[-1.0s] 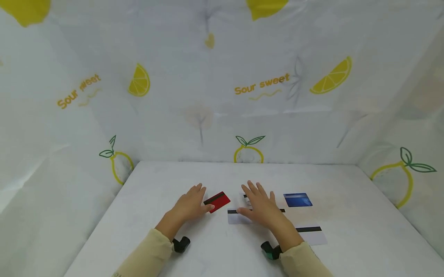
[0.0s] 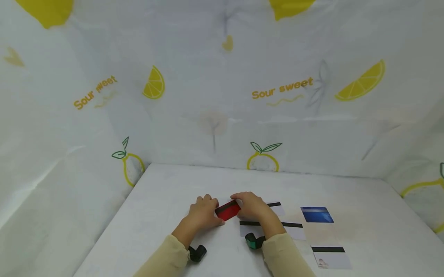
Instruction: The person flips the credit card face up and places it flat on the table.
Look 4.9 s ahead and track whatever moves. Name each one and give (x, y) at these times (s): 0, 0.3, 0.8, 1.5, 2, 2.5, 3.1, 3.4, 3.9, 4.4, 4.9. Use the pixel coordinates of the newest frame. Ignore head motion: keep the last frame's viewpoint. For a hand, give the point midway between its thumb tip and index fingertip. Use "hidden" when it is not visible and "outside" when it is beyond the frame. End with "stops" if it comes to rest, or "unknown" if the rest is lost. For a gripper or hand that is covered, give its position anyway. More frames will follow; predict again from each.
red VIP card: (228, 210) (228, 209) (229, 207) (229, 207) (228, 205) stops
left hand: (225, 218) (224, 215) (225, 209) (224, 209) (224, 207) (226, 204) stops
right hand: (239, 207) (238, 206) (237, 206) (239, 206) (238, 204) (234, 203) stops

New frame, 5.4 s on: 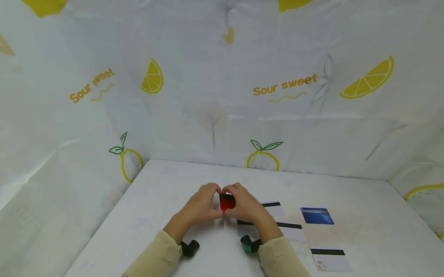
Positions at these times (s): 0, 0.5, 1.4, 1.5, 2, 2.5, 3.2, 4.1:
red VIP card: (228, 202) (227, 196) (224, 196) (223, 197) (223, 197) (224, 198) (221, 205) (220, 206)
left hand: (226, 203) (230, 201) (227, 207) (226, 207) (221, 202) (218, 201) (216, 206) (215, 207)
right hand: (229, 203) (231, 194) (230, 191) (230, 190) (233, 193) (236, 198) (232, 207) (231, 210)

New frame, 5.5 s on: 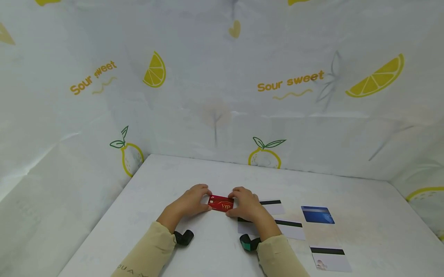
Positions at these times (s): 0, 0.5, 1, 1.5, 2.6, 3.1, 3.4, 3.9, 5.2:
right hand: (231, 207) (232, 207) (232, 207) (232, 207) (256, 220) (266, 230) (265, 231) (264, 231) (261, 232)

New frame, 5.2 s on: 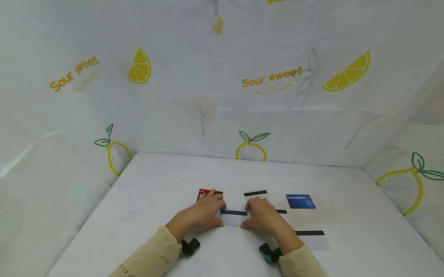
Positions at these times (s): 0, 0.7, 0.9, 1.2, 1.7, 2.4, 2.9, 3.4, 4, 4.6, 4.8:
white card with diamond picture: (234, 218) (233, 218) (233, 217) (233, 217) (235, 213) (234, 214) (235, 213) (238, 208) stops
left hand: (230, 219) (229, 219) (229, 219) (229, 218) (230, 215) (233, 216) (234, 215) (238, 209) (239, 213) stops
right hand: (249, 221) (246, 219) (243, 219) (244, 221) (245, 217) (238, 216) (235, 215) (239, 207) (239, 201) stops

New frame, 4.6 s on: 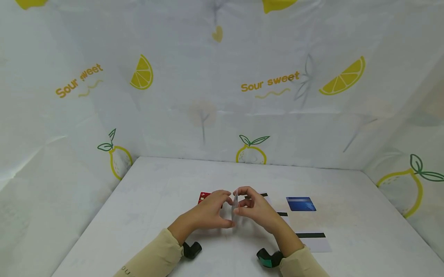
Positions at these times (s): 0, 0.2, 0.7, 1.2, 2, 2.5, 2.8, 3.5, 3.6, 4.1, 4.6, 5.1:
white card with diamond picture: (235, 208) (235, 209) (235, 209) (233, 208) (230, 204) (225, 204) (214, 206) (208, 215) stops
left hand: (238, 216) (238, 216) (238, 217) (234, 217) (222, 209) (218, 206) (208, 206) (202, 216) stops
right hand: (240, 202) (240, 202) (240, 202) (240, 200) (246, 205) (242, 207) (230, 208) (223, 220) stops

